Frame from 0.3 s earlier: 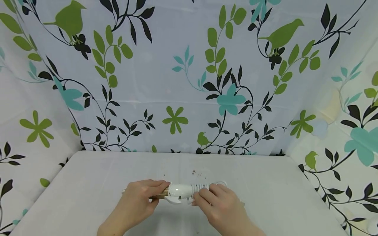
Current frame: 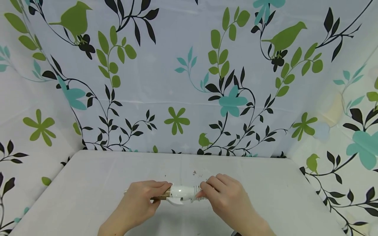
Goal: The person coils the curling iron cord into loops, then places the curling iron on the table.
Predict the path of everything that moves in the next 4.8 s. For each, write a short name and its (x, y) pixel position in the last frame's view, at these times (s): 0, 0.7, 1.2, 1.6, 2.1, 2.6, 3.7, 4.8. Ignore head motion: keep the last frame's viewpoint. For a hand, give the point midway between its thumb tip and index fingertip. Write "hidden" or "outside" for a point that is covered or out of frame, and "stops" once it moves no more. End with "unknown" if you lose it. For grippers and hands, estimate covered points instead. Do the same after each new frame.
white curling iron with cord: (184, 192) (185, 195) (184, 195) (185, 198) (186, 199) (185, 195) (186, 193) (190, 198)
left hand: (162, 191) (162, 193) (163, 194) (164, 196) (166, 196) (166, 195) (168, 194) (175, 205)
right hand: (196, 190) (197, 177) (197, 176) (198, 179) (196, 183) unknown

